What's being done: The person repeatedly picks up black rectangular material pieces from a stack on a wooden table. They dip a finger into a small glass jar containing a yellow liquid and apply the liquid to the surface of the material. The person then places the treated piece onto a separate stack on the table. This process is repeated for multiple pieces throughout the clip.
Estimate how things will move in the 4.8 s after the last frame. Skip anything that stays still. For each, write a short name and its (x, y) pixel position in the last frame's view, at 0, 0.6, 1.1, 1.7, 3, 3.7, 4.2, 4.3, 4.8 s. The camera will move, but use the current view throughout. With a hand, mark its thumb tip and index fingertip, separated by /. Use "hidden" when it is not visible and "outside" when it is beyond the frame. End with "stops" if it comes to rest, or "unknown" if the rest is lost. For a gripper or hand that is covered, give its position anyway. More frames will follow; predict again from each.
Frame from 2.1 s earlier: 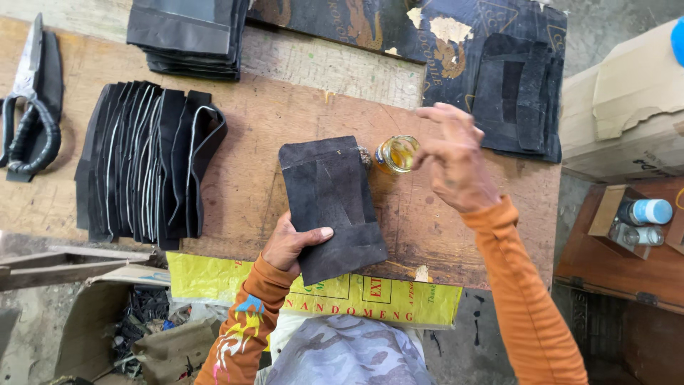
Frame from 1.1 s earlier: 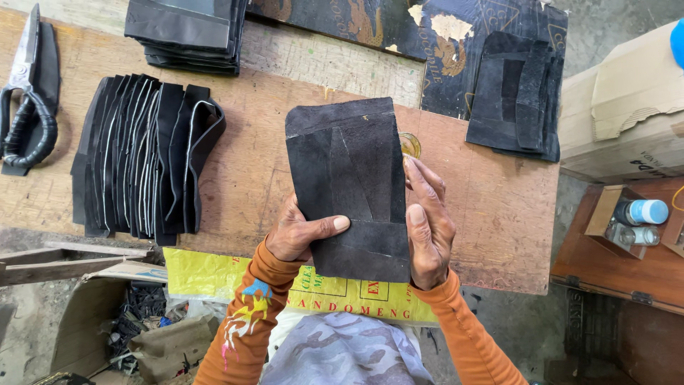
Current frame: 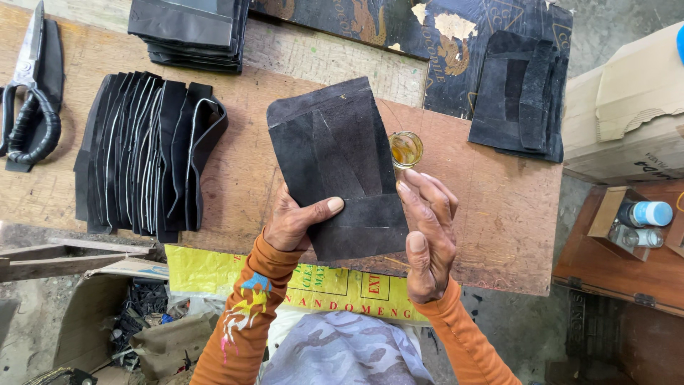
black rectangular leather panel: (338, 171) (345, 186) (324, 171) (318, 187) (333, 164) (325, 158) (324, 159) (325, 158) (356, 196)
left hand: (337, 203)/(327, 159) (339, 217)/(340, 178) (323, 199)/(315, 161) (314, 220)/(308, 173) (328, 196)/(319, 148) (326, 189)/(316, 148) (324, 189)/(314, 145) (324, 188)/(314, 144) (341, 225)/(357, 183)
right hand: (415, 234)/(401, 188) (413, 224)/(406, 170) (426, 195)/(411, 187) (428, 158)/(397, 157) (402, 232)/(393, 190) (389, 240)/(396, 222) (412, 255)/(392, 204) (415, 257)/(394, 208) (411, 208)/(413, 162)

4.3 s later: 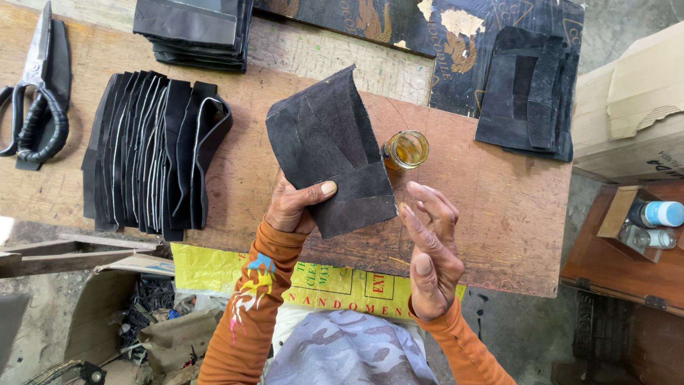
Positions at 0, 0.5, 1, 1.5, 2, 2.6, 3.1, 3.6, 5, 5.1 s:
black rectangular leather panel: (330, 156) (362, 195) outside (546, 89) (525, 96) stops
narrow black leather strip: (199, 156) (199, 156) hidden hidden hidden hidden (205, 140) (248, 118) (377, 205) (382, 203)
narrow black leather strip: (211, 147) (211, 147) hidden hidden hidden hidden (222, 124) (219, 107) (226, 166) (226, 166)
left hand: (329, 186)/(319, 142) (345, 223)/(362, 181) (453, 19)/outside (532, 98)/(536, 55) (515, 98)/(492, 82) (255, 93)/(252, 72) (228, 141)/(211, 120) (245, 130)/(237, 120) (356, 164)/(364, 144) (357, 166)/(363, 149)
right hand: (419, 258)/(399, 208) (416, 207)/(419, 161) (566, 216)/(584, 192) (547, 206)/(567, 191) (544, 204)/(560, 189) (455, 174)/(433, 151) (442, 174)/(417, 148) (443, 171)/(422, 158) (388, 192)/(420, 178) (384, 217)/(435, 164)

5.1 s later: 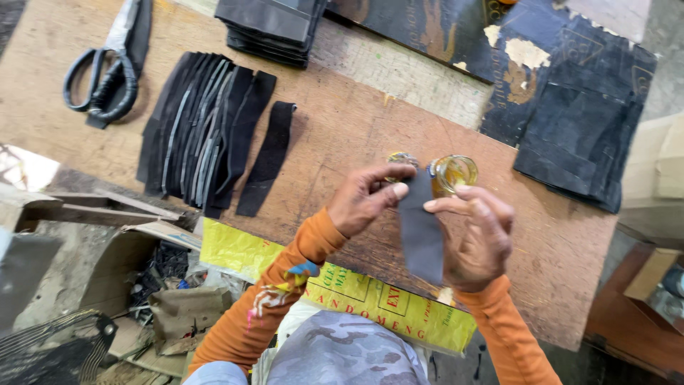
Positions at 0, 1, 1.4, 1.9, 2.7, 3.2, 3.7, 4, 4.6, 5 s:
narrow black leather strip: (420, 225) (410, 215) (429, 249) (426, 242) (425, 225) (426, 235) (411, 226) (410, 205) (430, 195) (442, 204)
left hand: (402, 184)/(410, 168) (405, 220)/(417, 191) (433, 245)/(446, 180) (431, 242)/(441, 173) (429, 224)/(428, 157) (429, 232)/(436, 165) (408, 228)/(417, 187) (403, 209)/(406, 183) (427, 234)/(430, 173) (437, 253)/(445, 174)
right hand: (420, 238)/(485, 201) (448, 206)/(488, 166) (466, 205)/(476, 169) (463, 215)/(465, 187) (447, 241)/(447, 216) (452, 230)/(457, 196) (485, 194)/(480, 180) (482, 204)/(473, 195) (461, 208)/(473, 189) (462, 217)/(468, 179)

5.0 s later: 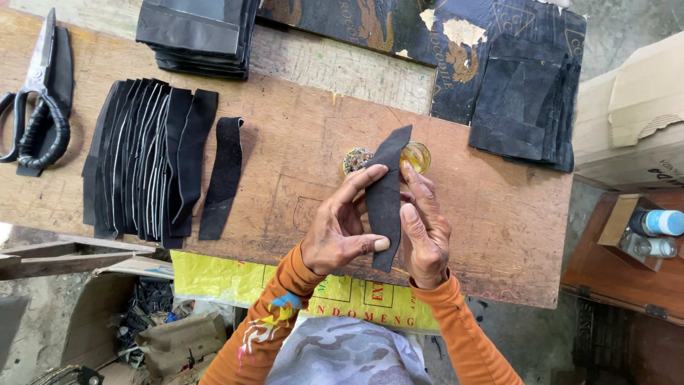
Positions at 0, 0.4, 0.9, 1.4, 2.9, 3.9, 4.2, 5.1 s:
narrow black leather strip: (384, 198) (381, 200) (371, 184) (365, 180) (372, 181) (398, 195) (400, 212) (419, 195)
left hand: (386, 247)/(382, 168) (384, 246)/(382, 166) (381, 234)/(367, 150) (377, 227)/(361, 146) (380, 225)/(363, 146) (360, 247)/(388, 185) (346, 254)/(391, 201) (390, 248)/(401, 178)
right hand: (407, 206)/(406, 168) (406, 212)/(402, 176) (397, 228)/(392, 197) (396, 234)/(390, 205) (416, 228)/(397, 187) (426, 201)/(429, 157) (452, 201)/(456, 159) (440, 234)/(430, 206)

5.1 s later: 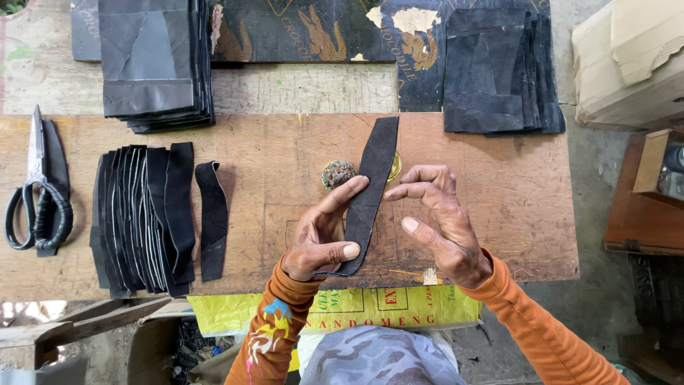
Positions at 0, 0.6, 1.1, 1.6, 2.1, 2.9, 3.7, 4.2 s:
narrow black leather strip: (368, 196) (371, 203) (372, 204) (377, 225) (509, 63) (511, 77) (497, 65) (497, 65)
left hand: (358, 253)/(364, 180) (365, 259)/(370, 188) (365, 250)/(369, 188) (362, 257)/(382, 200) (510, 102)/(521, 35) (511, 110)/(514, 57) (471, 83)/(472, 49) (109, 72)/(53, 74)
right hand: (407, 227)/(393, 201) (418, 217)/(404, 188) (416, 216)/(401, 177) (479, 175)/(477, 136) (555, 163)/(601, 129) (530, 144)/(563, 100) (542, 135)/(536, 122) (386, 165)/(380, 141)

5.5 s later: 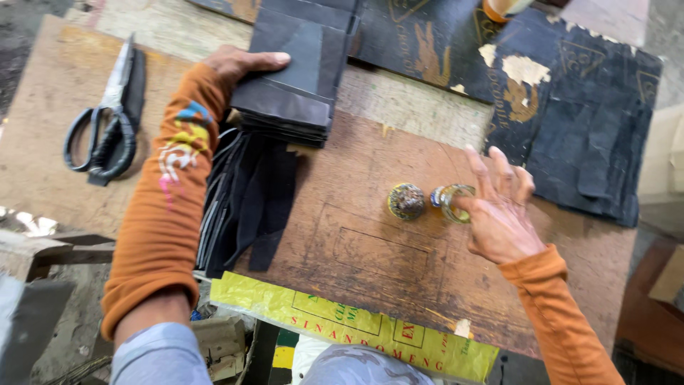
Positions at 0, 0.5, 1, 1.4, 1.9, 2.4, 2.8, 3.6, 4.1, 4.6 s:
black rectangular leather panel: (293, 53) (290, 54) (287, 55) (285, 56) (309, 63) (382, 192) (402, 216) (415, 293) (409, 287) (406, 272)
left hand: (282, 58)/(271, 70) (271, 87)/(222, 74) (265, 80)/(234, 35) outside/(242, 2) (297, 52)/outside (336, 198)/(378, 172) (375, 211)/(395, 193) (412, 284)/(418, 265) (409, 279)/(415, 260) (405, 265)/(409, 251)
right hand: (477, 226)/(451, 206) (488, 226)/(464, 215) (478, 226)/(455, 215) (478, 226)/(455, 214) (456, 228)/(450, 212) (454, 226)/(454, 214) (459, 223)/(461, 212) (500, 246)/(502, 220) (494, 258)/(496, 225) (488, 268)/(484, 235)

